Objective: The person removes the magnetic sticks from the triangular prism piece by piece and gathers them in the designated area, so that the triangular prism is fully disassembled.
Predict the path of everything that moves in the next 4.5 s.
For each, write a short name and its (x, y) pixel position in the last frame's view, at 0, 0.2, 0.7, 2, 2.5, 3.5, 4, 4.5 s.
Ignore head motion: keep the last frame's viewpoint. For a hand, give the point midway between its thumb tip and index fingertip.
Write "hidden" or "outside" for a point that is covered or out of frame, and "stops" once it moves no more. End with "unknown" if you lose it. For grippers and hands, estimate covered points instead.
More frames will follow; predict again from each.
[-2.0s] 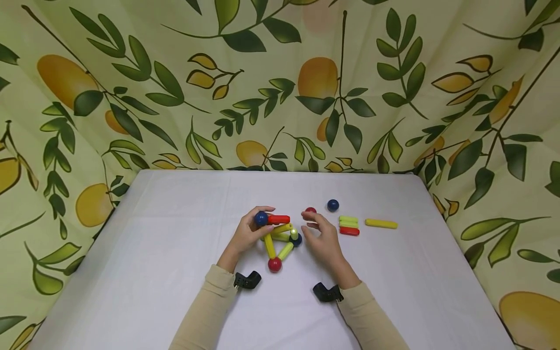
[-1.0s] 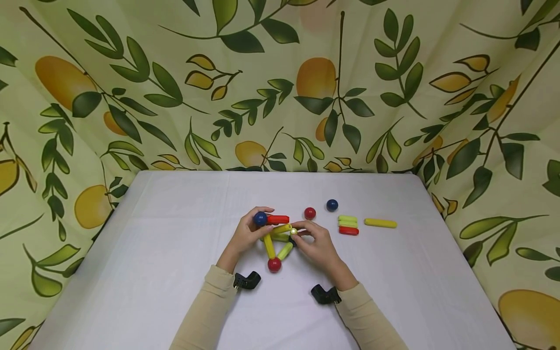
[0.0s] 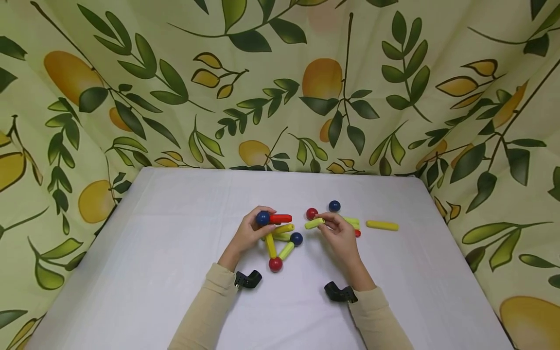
short light-green magnetic stick: (314, 224) (323, 226) (345, 236) (350, 238) stops
right hand: (322, 223) (330, 225) (353, 236) (366, 239) (359, 233) (289, 219) (285, 219) (293, 215)

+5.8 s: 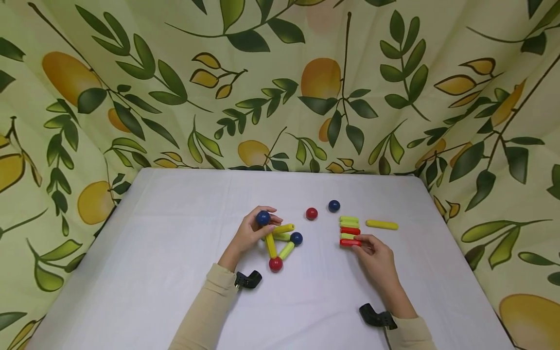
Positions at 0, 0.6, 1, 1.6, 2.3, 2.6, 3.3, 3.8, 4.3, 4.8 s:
long yellow magnetic stick: (283, 228) (283, 228) (283, 228) (283, 228) (283, 229) (285, 229) (289, 228) (310, 222) (365, 222) (383, 231)
right hand: (358, 245) (363, 246) (365, 244) (326, 231) (289, 228) (288, 232) (297, 228) (322, 222) (378, 224) (398, 233)

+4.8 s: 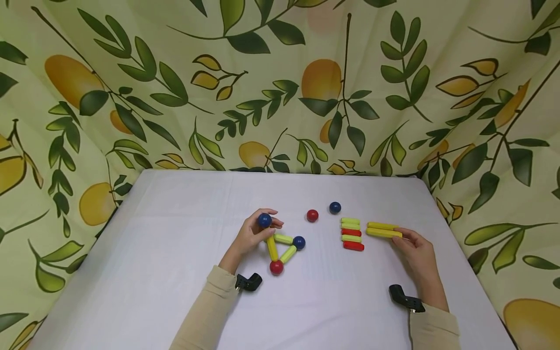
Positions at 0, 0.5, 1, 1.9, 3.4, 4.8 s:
blue magnetic ball: (299, 242) (299, 242) (299, 242) (299, 242) (300, 243) (324, 226)
left hand: (277, 224) (277, 224) (276, 223) (278, 234) stops
right hand: (400, 235) (404, 236) (406, 237) (406, 231) (296, 246) (324, 224)

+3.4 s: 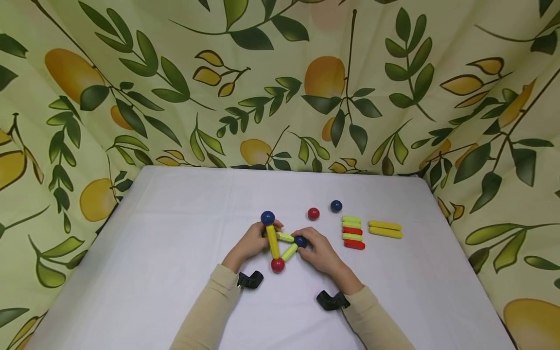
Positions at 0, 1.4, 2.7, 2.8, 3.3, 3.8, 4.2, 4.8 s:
blue magnetic ball: (301, 241) (326, 224) stops
blue magnetic ball: (268, 218) (268, 218) (268, 218) (269, 218) (271, 217) (276, 211) (294, 215) (304, 223)
right hand: (297, 244) (325, 222) (277, 217) (273, 217) (269, 219) (275, 213) (294, 216) (303, 224)

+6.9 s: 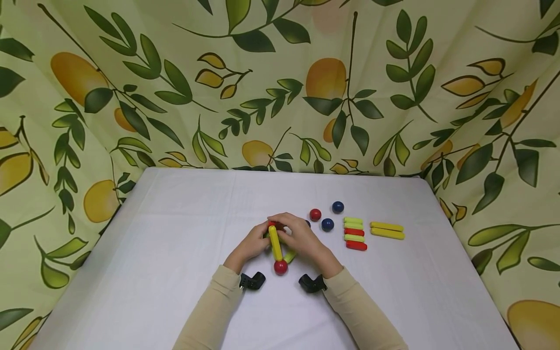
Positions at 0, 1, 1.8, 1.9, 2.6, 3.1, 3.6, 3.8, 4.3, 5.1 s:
short red magnetic stick: (272, 224) (285, 224) (322, 229) (334, 233) (358, 253) stops
right hand: (274, 227) (284, 226) (330, 229) (341, 234) (368, 254) (369, 255) (369, 249) (359, 246) (312, 237) (276, 231)

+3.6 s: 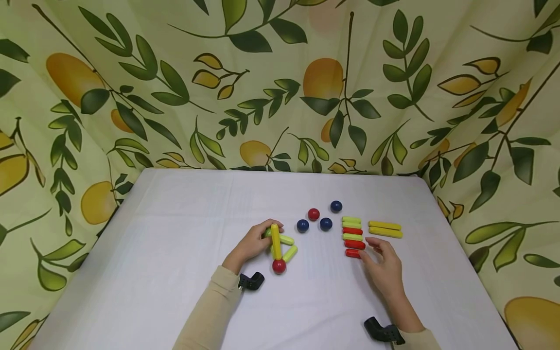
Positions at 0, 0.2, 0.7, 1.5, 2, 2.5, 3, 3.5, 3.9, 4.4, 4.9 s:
long yellow magnetic stick: (277, 241) (277, 241) (277, 241) (276, 242) (281, 242) (285, 241) (315, 230) (378, 232) (386, 238) stops
right hand: (367, 248) (357, 245) (310, 237) (274, 231) (283, 233) (290, 231) (326, 226) (391, 232) (403, 238) (407, 242) (411, 242)

